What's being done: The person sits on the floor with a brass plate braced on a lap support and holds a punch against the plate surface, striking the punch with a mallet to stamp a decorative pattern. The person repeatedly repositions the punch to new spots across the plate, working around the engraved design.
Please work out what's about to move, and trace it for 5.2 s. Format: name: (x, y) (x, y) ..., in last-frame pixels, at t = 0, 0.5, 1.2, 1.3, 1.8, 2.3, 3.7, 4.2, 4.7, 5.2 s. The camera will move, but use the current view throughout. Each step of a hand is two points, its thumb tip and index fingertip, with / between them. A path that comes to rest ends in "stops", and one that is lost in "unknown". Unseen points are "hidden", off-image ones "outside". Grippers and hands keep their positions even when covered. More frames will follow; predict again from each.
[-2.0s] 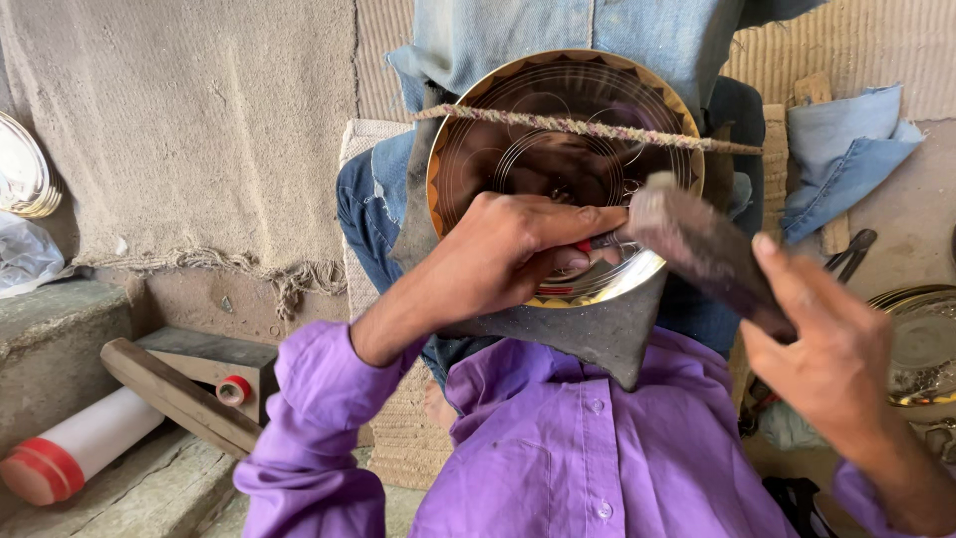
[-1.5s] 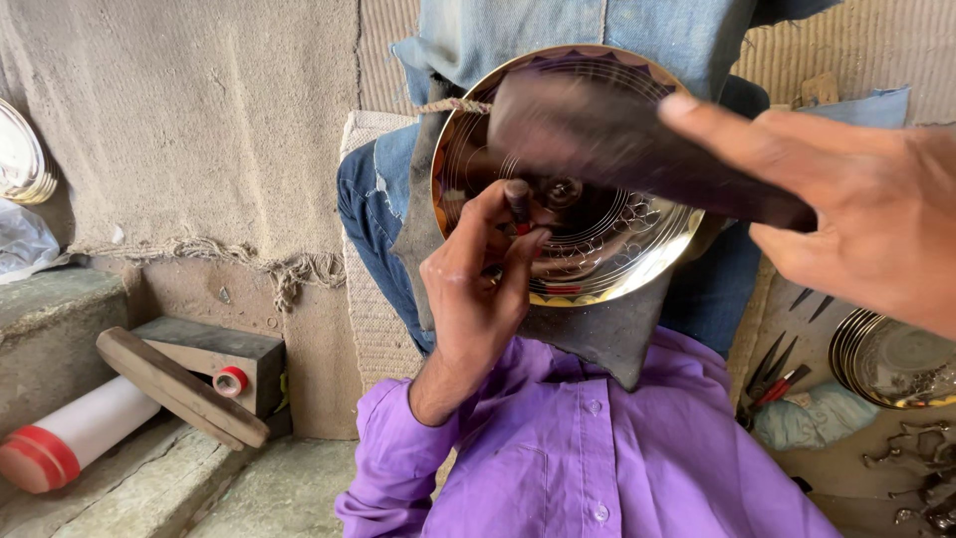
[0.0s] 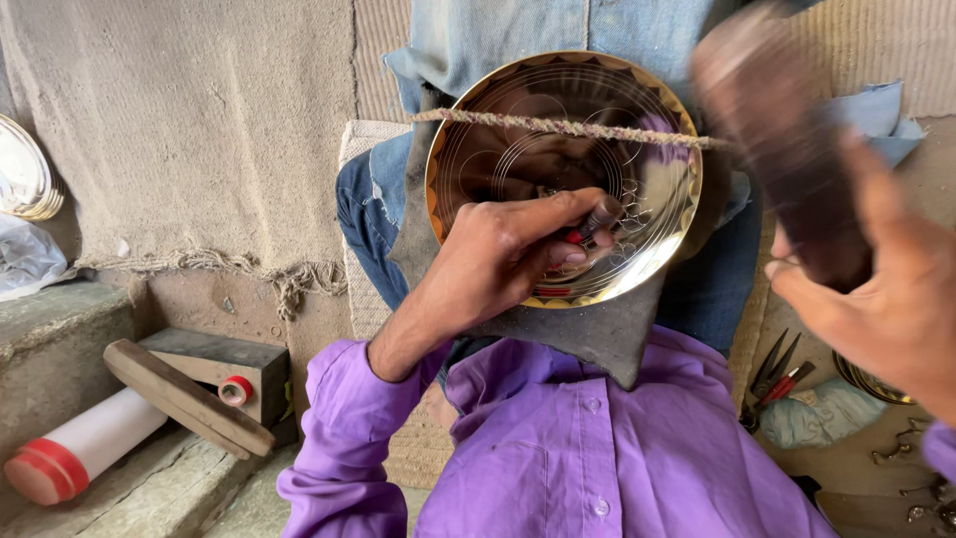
dark wooden mallet: (789, 149) (729, 171) (879, 173) (859, 167) (874, 128) (690, 163) (830, 92) (736, 202) (774, 277) (749, 276)
metal punch with red band: (590, 224) (425, 119) (487, 192) (533, 175) (570, 182) (563, 196) (580, 194) (614, 211) (627, 259) (628, 255)
left hand: (572, 253)/(595, 194) (418, 138)/(418, 83) (520, 212)/(497, 163) (550, 208)/(529, 135) (571, 222)/(573, 146) (567, 220)/(570, 175) (575, 225)/(583, 153) (594, 240)/(634, 173) (600, 279)/(662, 241) (591, 265)/(664, 236)
right hand: (768, 266)/(831, 130) (661, 258)/(776, 177) (719, 234)/(805, 186) (711, 240)/(768, 212) (773, 256)/(885, 161) (787, 227)/(743, 148) (821, 188)/(866, 138) (762, 268)/(811, 165) (749, 315)/(790, 265) (748, 325)/(785, 298)

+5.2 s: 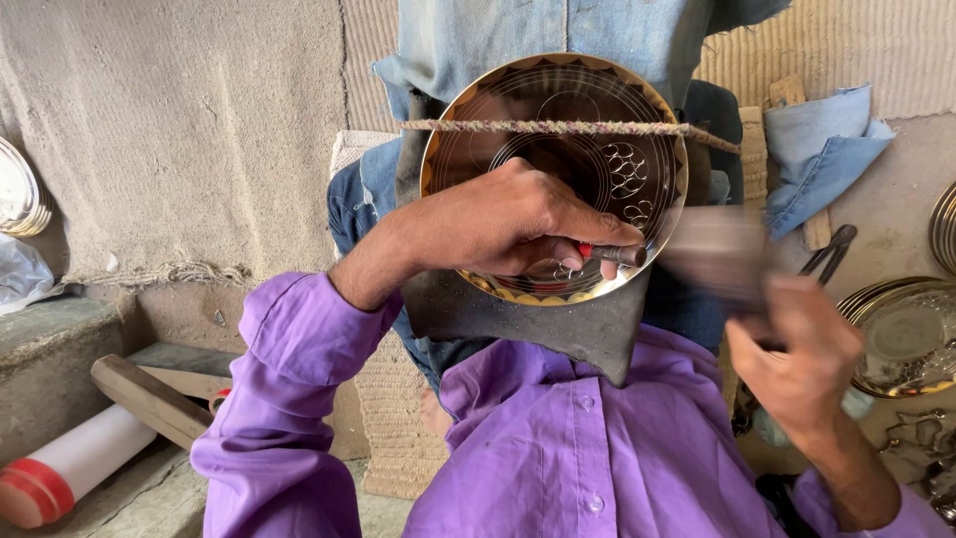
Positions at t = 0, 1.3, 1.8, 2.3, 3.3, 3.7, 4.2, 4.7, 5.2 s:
dark wooden mallet: (732, 273) (631, 118) (661, 144) (787, 235) (751, 210) (683, 175) (632, 122) (857, 72) (732, 160)
metal punch with red band: (612, 254) (499, 204) (536, 196) (613, 231) (586, 224) (547, 203) (493, 211) (517, 199) (577, 211)
left hand: (578, 264)/(646, 234) (529, 220)/(493, 184) (548, 220)/(532, 170) (595, 258)/(635, 208) (567, 251)/(598, 195) (546, 230)/(551, 174) (519, 228)/(486, 188) (535, 223)/(510, 175) (566, 237)/(587, 183)
right hand: (734, 320)/(766, 292) (772, 151)/(657, 70) (778, 187)/(680, 100) (762, 312)/(817, 214) (753, 292)/(802, 196) (758, 236)/(728, 135) (759, 179)/(669, 72) (770, 156)/(781, 119) (772, 251)/(777, 122)

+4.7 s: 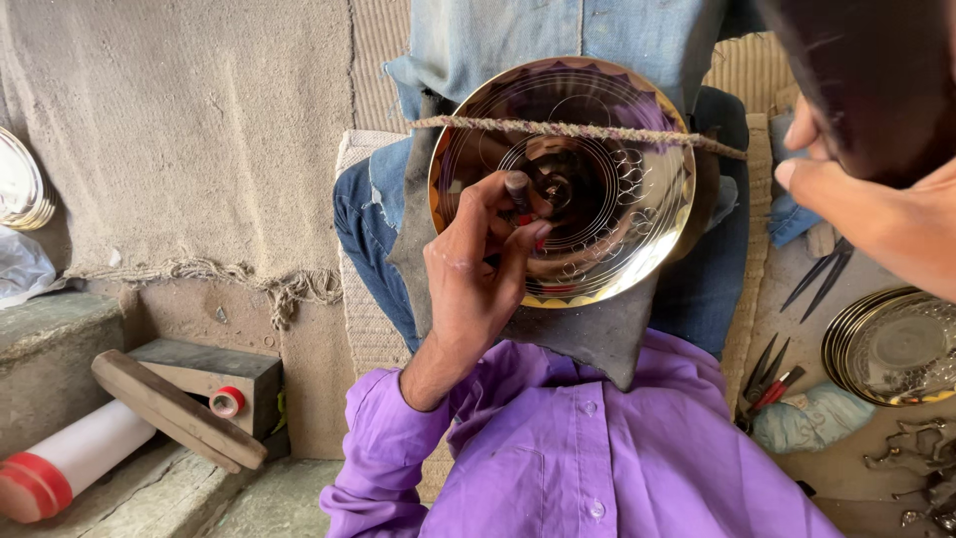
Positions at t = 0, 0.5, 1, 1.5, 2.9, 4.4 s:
dark wooden mallet: (863, 75) (737, 163) (754, 327) (827, 359) (817, 141) (745, 216)
metal punch with red band: (521, 200) (582, 212) (624, 285) (634, 224) (590, 195) (632, 221)
left hand: (539, 224)/(514, 176) (571, 239)/(593, 184) (591, 297)/(660, 274) (619, 255)/(660, 216) (578, 226)/(593, 165) (612, 251)/(656, 185)
right hand: (775, 159)/(787, 122) (776, 254)/(783, 124) (723, 341)/(777, 302) (714, 319)/(767, 317) (774, 253)/(839, 125) (779, 300)/(826, 213)

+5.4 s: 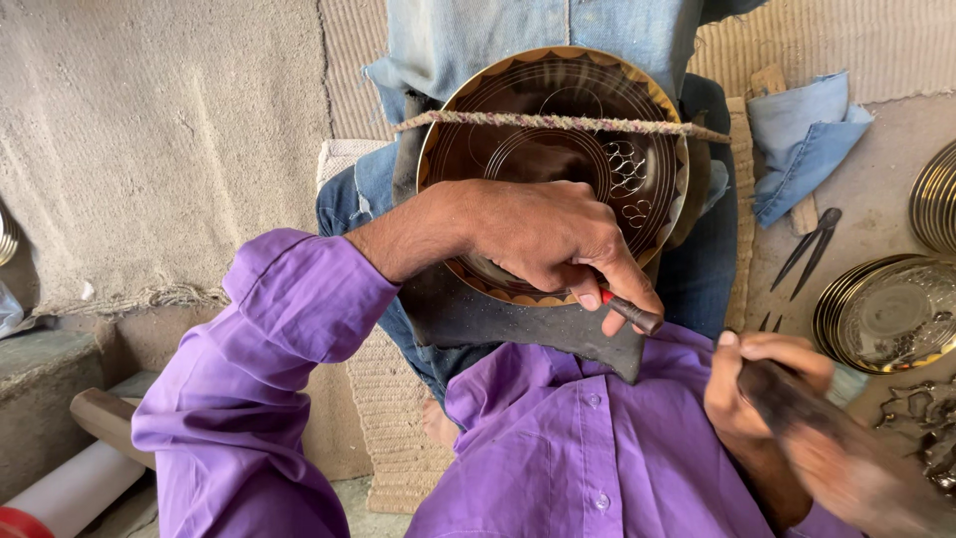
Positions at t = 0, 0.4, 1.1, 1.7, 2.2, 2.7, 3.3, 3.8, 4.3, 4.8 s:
dark wooden mallet: (829, 445) (784, 326) (678, 190) (633, 137) (744, 106) (874, 205) (752, 302) (728, 309) (788, 342) (730, 268)
metal punch with red band: (627, 309) (630, 286) (565, 195) (488, 200) (562, 187) (604, 211) (619, 274) (613, 280) (606, 287) (592, 225)
left hand: (597, 313)/(667, 322) (595, 298)/(669, 284) (554, 220)/(568, 152) (510, 211)/(475, 166) (571, 223)/(568, 154) (583, 246)/(623, 180) (577, 287)/(656, 269) (572, 293)/(645, 285) (567, 298)/(641, 294) (567, 260)/(615, 192)
right hand: (730, 335)/(764, 344) (716, 316)/(806, 320) (757, 254)/(736, 163) (789, 147)/(650, 72) (741, 195)/(816, 62) (780, 284)/(808, 268) (711, 324)/(742, 306) (704, 330)/(780, 318) (709, 329)/(758, 315) (718, 313)/(782, 275)

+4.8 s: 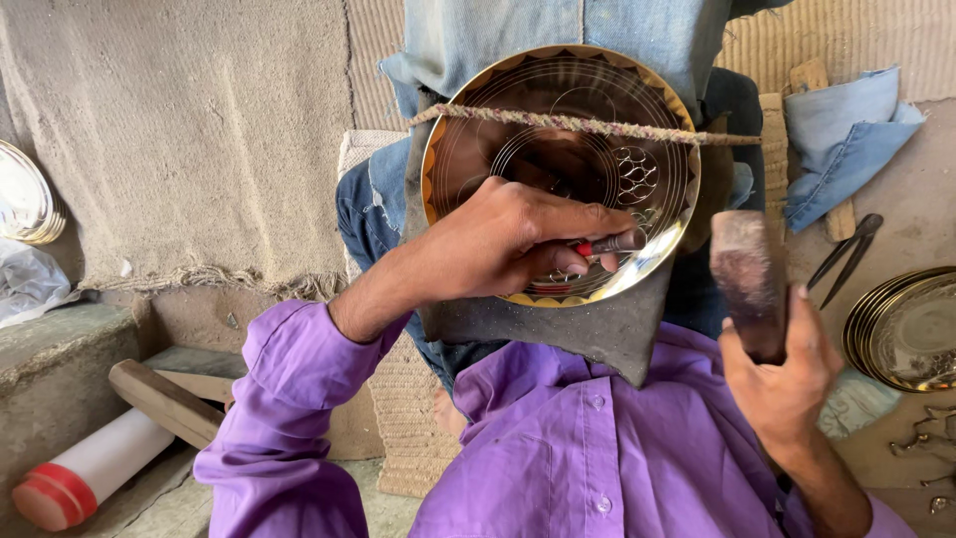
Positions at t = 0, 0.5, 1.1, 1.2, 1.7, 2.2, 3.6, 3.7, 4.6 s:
dark wooden mallet: (750, 284) (793, 255) (636, 127) (633, 178) (631, 170) (712, 133) (762, 240) (690, 233) (617, 169)
metal punch with red band: (611, 244) (604, 245) (494, 218) (497, 228) (495, 227) (548, 207) (586, 234) (580, 229) (494, 217)
left hand: (586, 274)/(635, 215) (574, 272)/(629, 223) (520, 231)/(485, 193) (519, 234)/(482, 197) (518, 232)/(480, 191) (549, 242)/(546, 181) (559, 264)/(598, 209) (547, 255)/(593, 194) (516, 228)/(480, 190)
right hand: (735, 326)/(800, 296) (738, 316)/(787, 255) (766, 197)/(673, 107) (784, 199)/(663, 133) (751, 194)/(641, 118) (769, 233)/(744, 100) (727, 302)/(772, 229) (734, 297)/(740, 214) (771, 199)/(652, 137)

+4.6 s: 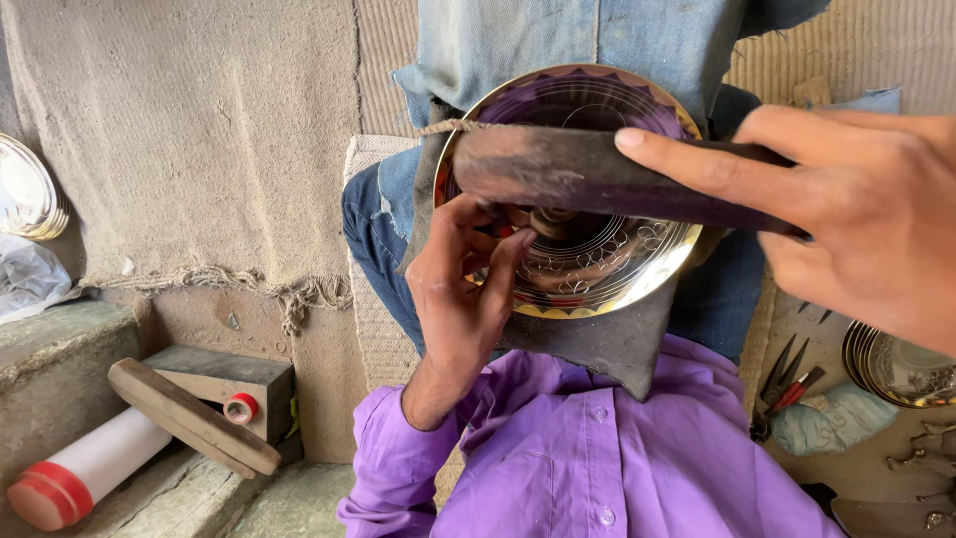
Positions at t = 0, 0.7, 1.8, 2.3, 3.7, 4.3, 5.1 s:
dark wooden mallet: (627, 176) (651, 160) (850, 349) (714, 270) (752, 64) (772, 183) (802, 285)
metal punch with red band: (500, 223) (532, 207) (612, 275) (596, 244) (478, 198) (588, 209) (607, 251)
left hand: (522, 234)/(488, 194) (541, 232)/(529, 178) (568, 281)/(639, 263) (565, 271)/(614, 221) (516, 214)/(472, 179) (560, 236)/(601, 181) (572, 266)/(642, 231)
right hand: (785, 211)/(665, 145) (781, 226)/(698, 126) (735, 350)/(810, 318) (730, 330)/(766, 270) (774, 171)/(766, 50) (772, 283)/(842, 155) (743, 316)/(807, 270)

